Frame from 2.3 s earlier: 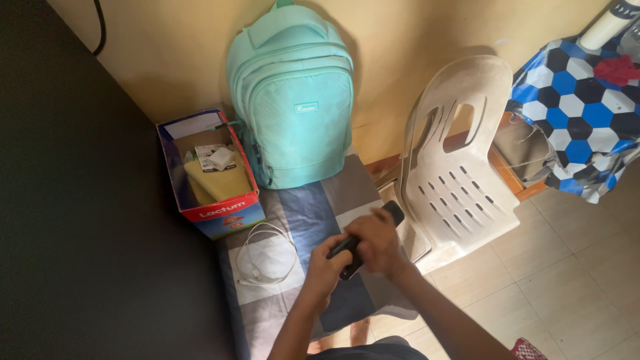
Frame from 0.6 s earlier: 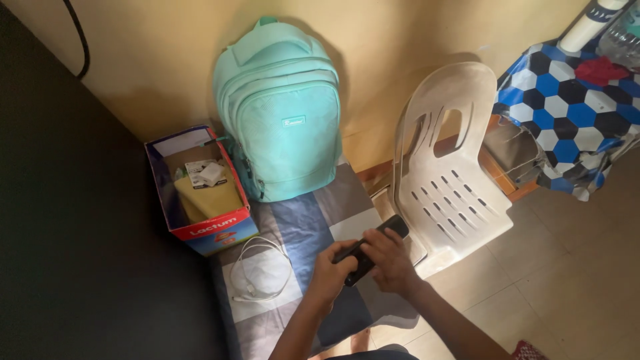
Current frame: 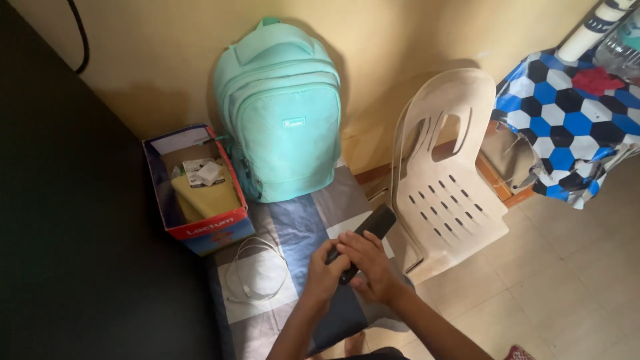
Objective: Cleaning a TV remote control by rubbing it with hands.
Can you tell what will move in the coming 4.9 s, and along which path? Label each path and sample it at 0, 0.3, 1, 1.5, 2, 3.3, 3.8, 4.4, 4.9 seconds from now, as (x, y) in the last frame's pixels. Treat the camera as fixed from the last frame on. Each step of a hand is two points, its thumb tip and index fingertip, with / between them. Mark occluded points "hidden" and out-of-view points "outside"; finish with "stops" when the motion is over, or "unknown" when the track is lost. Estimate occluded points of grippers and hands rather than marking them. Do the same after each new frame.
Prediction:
black TV remote control: (363, 243) (364, 236) (359, 244) (352, 247) (355, 265) (344, 272) (336, 272) (337, 261) (317, 270)
left hand: (346, 256)/(350, 242) (344, 257)/(347, 239) (333, 264)/(343, 242) (329, 268)/(338, 242) (329, 280)/(338, 260) (332, 292)/(334, 271) (325, 290)/(326, 269) (327, 279)/(326, 266) (304, 287)/(308, 266)
right hand: (352, 276)/(342, 242) (343, 271)/(338, 244) (347, 255)/(347, 230) (367, 240)/(365, 213) (379, 248)/(376, 224) (357, 254)/(356, 241) (344, 261)/(342, 244) (320, 279)/(316, 255) (363, 253)/(360, 228)

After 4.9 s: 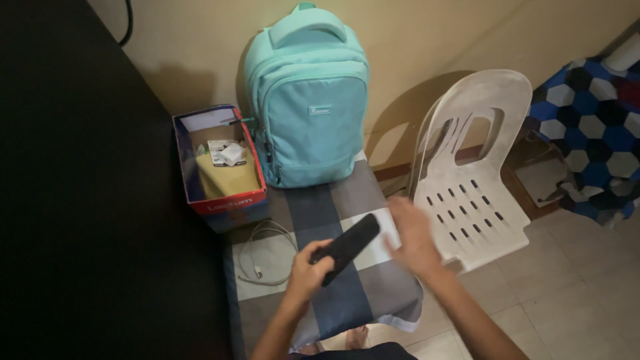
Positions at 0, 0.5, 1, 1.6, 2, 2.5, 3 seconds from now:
black TV remote control: (345, 248) (363, 258) (377, 251) (357, 256) (337, 261) (344, 249) (342, 272)
left hand: (332, 262)/(335, 244) (342, 271)/(346, 253) (368, 261)/(368, 243) (325, 267)/(334, 254) (313, 268)/(316, 256) (339, 264)/(334, 249) (350, 294)/(338, 272)
right hand: (391, 234)/(391, 208) (404, 237)/(403, 223) (379, 249)/(376, 226) (390, 246)/(378, 227) (367, 271)/(363, 265) (351, 223)/(350, 221) (351, 235)/(341, 222)

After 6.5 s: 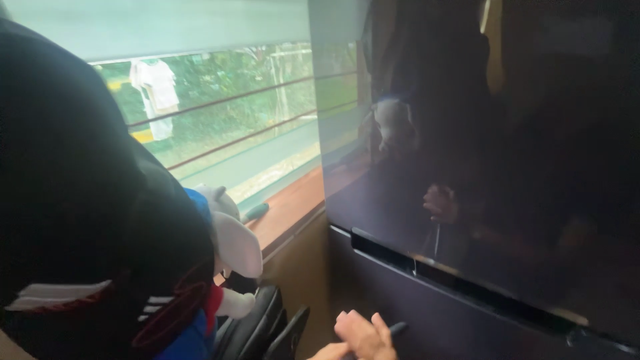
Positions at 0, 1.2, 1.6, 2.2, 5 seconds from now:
black TV remote control: (378, 340) hidden (390, 349) outside outside
right hand: (343, 354)/(342, 331) (376, 350)/(368, 332) (371, 355)/(359, 334) outside/(351, 352) outside

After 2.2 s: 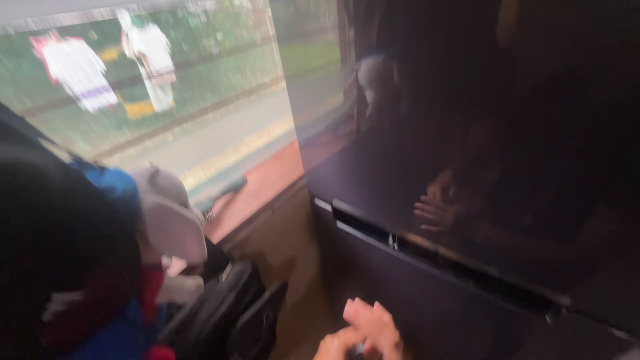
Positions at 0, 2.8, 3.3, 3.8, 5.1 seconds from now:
black TV remote control: (368, 346) outside hidden hidden outside
right hand: (342, 341)/(337, 322) outside unknown

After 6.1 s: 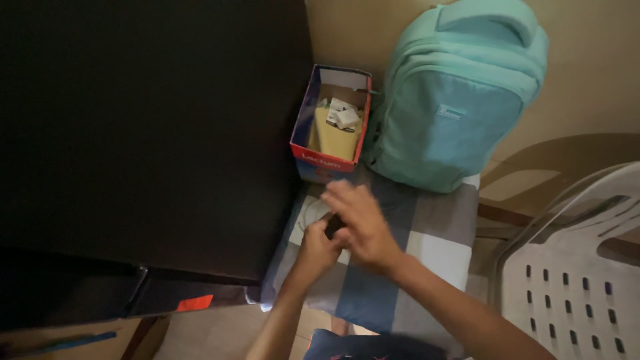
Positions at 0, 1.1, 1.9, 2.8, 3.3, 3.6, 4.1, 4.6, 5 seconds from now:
black TV remote control: (342, 222) (388, 200) (500, 214) (436, 183) (411, 171) (424, 183) (445, 201) (486, 191) (463, 195)
left hand: (350, 224)/(349, 207) (384, 210)/(385, 188) (469, 227)/(473, 204) unknown
right hand: (350, 219)/(340, 187) (423, 208)/(418, 174) (501, 225)/(505, 193) (449, 200)/(455, 205) (443, 184)/(425, 179) unknown

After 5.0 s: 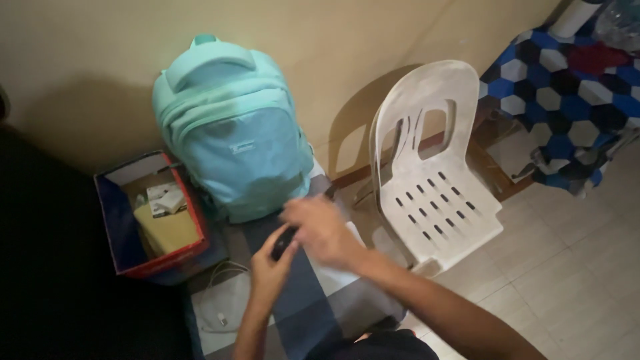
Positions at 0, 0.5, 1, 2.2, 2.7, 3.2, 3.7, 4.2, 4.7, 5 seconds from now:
black TV remote control: (301, 222) (303, 236) (314, 223) (334, 240) (300, 244) (310, 237) (312, 241) (300, 242) (301, 263) (321, 279)
left hand: (293, 247)/(289, 232) (295, 249)/(290, 234) (304, 246)/(301, 238) (319, 251)/(317, 238) (288, 256)/(285, 241) (282, 244)/(287, 235) (288, 248)/(285, 244) (278, 251)/(277, 248) (263, 264)/(268, 278) (302, 272)/(304, 273)
right hand: (302, 229)/(292, 215) (326, 216)/(316, 207) (297, 261)/(281, 234) (310, 269)/(300, 236) (322, 259)/(322, 221) (348, 236)/(342, 204) (315, 257)/(307, 222) (288, 268)/(283, 226) (333, 260)/(325, 242) (301, 300)/(291, 268)

